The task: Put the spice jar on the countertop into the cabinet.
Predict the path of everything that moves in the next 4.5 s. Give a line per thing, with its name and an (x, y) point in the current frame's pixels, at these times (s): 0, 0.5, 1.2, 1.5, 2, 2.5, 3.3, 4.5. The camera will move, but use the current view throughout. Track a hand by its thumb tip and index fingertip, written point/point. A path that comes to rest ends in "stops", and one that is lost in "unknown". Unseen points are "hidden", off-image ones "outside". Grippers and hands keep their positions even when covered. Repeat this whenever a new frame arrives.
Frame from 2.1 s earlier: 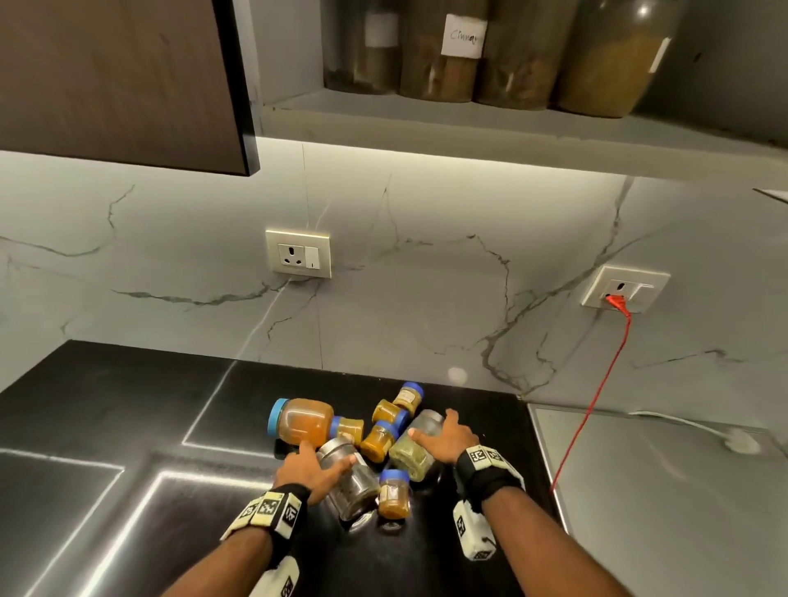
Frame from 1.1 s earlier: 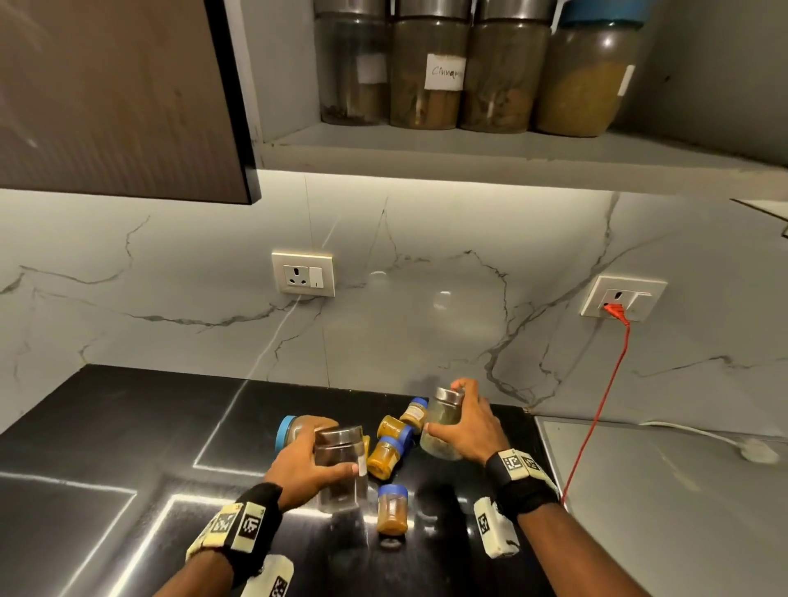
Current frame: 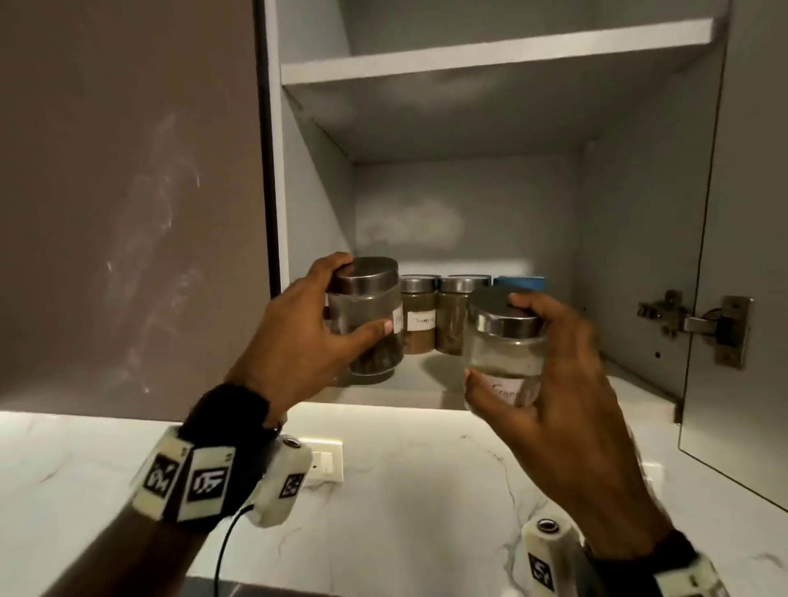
steel-lidded glass jar of dark spice: (367, 319) (363, 322) (362, 325) (343, 323) stops
steel-lidded glass jar of fennel: (505, 352) (511, 352) (506, 353) (488, 322) (410, 316) (398, 326) stops
left hand: (391, 329)/(358, 256) (384, 328)/(351, 278) (378, 336)/(366, 287) (378, 410)/(372, 377) (379, 409)/(371, 379) (377, 411)/(367, 381) (372, 591)/(385, 544) outside/(334, 551)
right hand: (467, 388)/(518, 303) (475, 391)/(521, 304) (470, 380)/(517, 299) (467, 329)/(516, 273) (390, 307)/(422, 263) (372, 320)/(404, 276) (412, 414)/(454, 366) (417, 413)/(456, 358)

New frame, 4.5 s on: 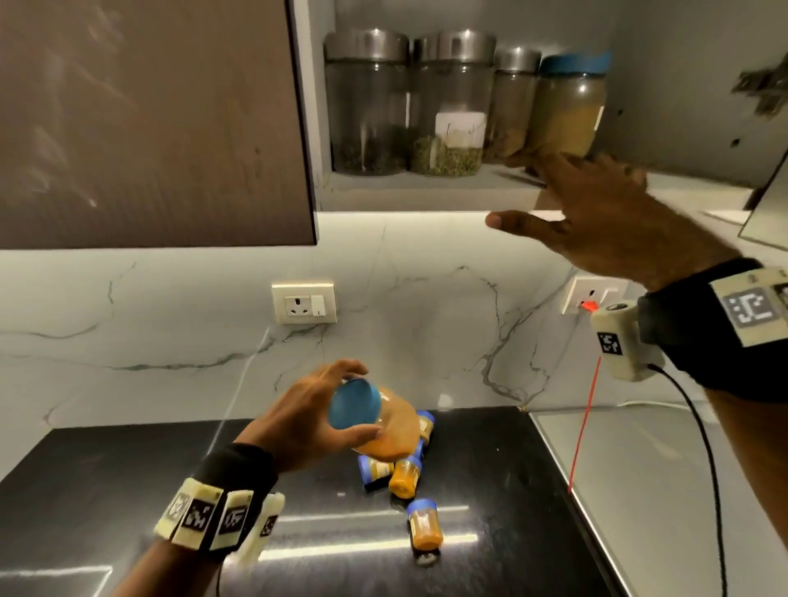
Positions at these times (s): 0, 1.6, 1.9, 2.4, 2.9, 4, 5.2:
large orange spice jar with light blue lid: (376, 420) (571, 330) (703, 49) (543, 94) (532, 112) (522, 118) (522, 118)
small blue-lidded jar of brown spice: (424, 524) (424, 524) (424, 524) (424, 524) (424, 524) (427, 518) (610, 153)
left hand: (383, 435)/(371, 372) (539, 366)/(533, 302) (471, 226)/(439, 173) (470, 225)/(439, 187) (472, 221)/(442, 181) (447, 517)/(415, 519) (673, 187)/(621, 122)
right hand: (487, 216)/(510, 159) (576, 318)/(606, 260) (708, 11)/outside (531, 48)/(570, 35) (525, 71)/(556, 51) (575, 151)/(575, 183) (722, 139)/(690, 90)

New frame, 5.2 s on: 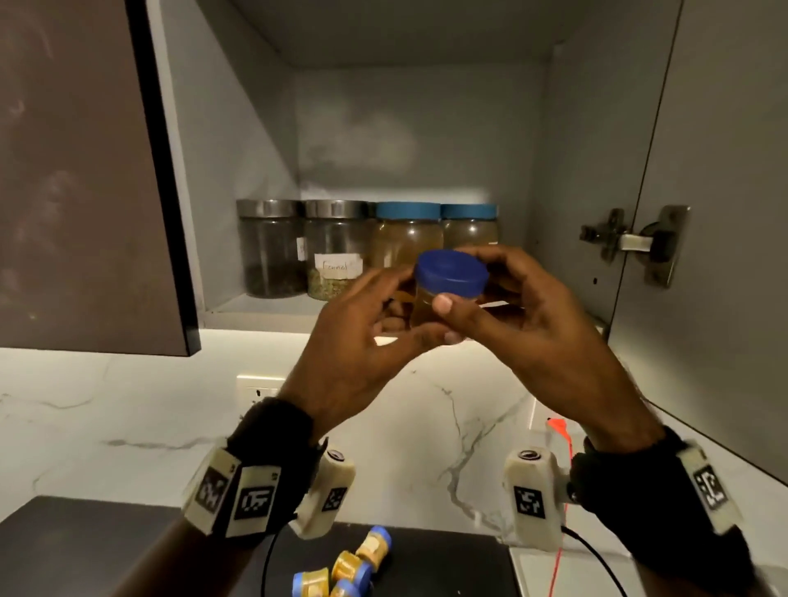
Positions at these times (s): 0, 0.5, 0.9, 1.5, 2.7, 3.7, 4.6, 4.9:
small blue-lidded jar of brown spice: (448, 291) (479, 268) (459, 271) (454, 271) (465, 270) stops
small blue-lidded chicken masala jar: (310, 583) (310, 583) (310, 583) hidden hidden (427, 316) (516, 275) (511, 271)
left hand: (455, 331)/(431, 270) (424, 345)/(414, 310) (421, 346)/(411, 311) (412, 354)/(409, 310) unknown
right hand: (453, 299)/(457, 253) (461, 268)/(506, 242) (458, 275)/(487, 252) (469, 266)/(469, 242) unknown

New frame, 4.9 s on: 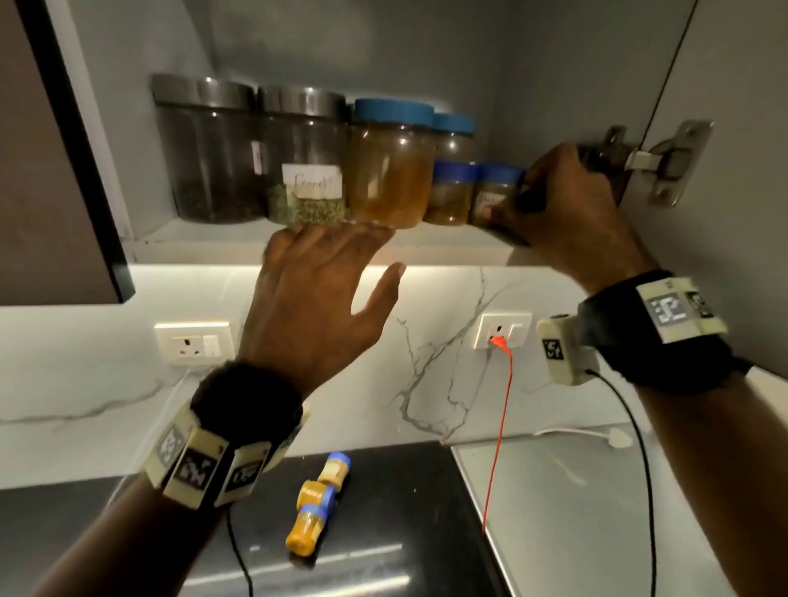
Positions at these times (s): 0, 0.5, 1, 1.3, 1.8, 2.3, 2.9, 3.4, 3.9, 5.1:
small blue-lidded jar of orange-yellow spice: (307, 529) (307, 529) (308, 517) (306, 542) (298, 515) (397, 258) (467, 201) (460, 198) stops
small blue-lidded jar of mustard-yellow spice: (315, 496) (315, 496) (310, 495) (310, 503) (331, 490) (490, 348) (664, 149) (570, 178) (520, 197) (512, 198)
left hand: (402, 270)/(388, 225) (339, 435)/(329, 417) (320, 537)/(299, 514) (313, 557)/(299, 512) (314, 536)/(295, 498) (429, 311)/(370, 213) (492, 220)/(450, 167) (420, 224)/(383, 219) (369, 279)/(352, 248) (351, 405)/(355, 390)
right hand: (491, 211)/(528, 178) (333, 397)/(345, 396) (335, 511)/(302, 483) (329, 510)/(304, 488) (321, 519)/(328, 476) (518, 350)/(503, 311) (632, 222)/(678, 115) (569, 175)/(597, 130) (510, 203)/(545, 158) unknown

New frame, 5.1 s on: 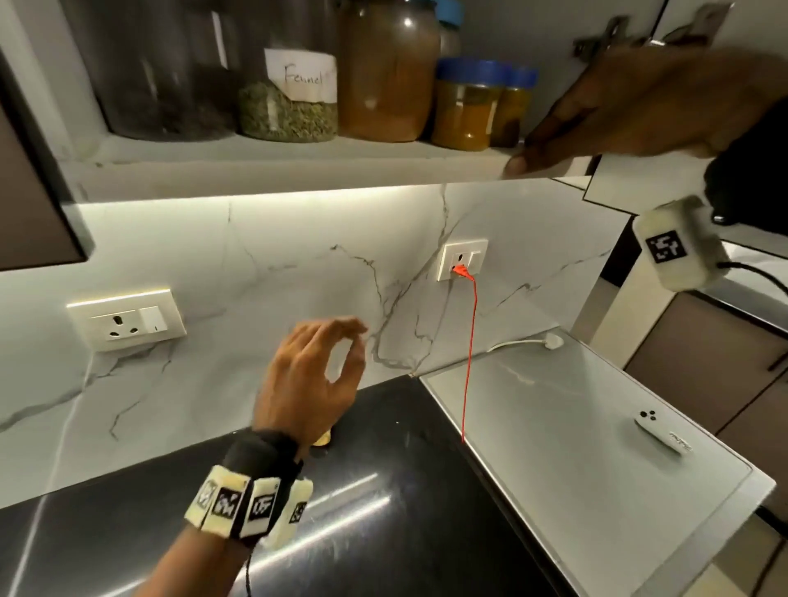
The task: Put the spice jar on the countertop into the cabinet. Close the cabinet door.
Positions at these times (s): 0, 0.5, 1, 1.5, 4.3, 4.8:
small blue-lidded jar of tan spice: (323, 437) (317, 425) (378, 399) (598, 94) hidden hidden
left hand: (365, 348)/(363, 333) (330, 428)/(304, 442) (384, 412)/(376, 412) (546, 203)/(514, 136) unknown

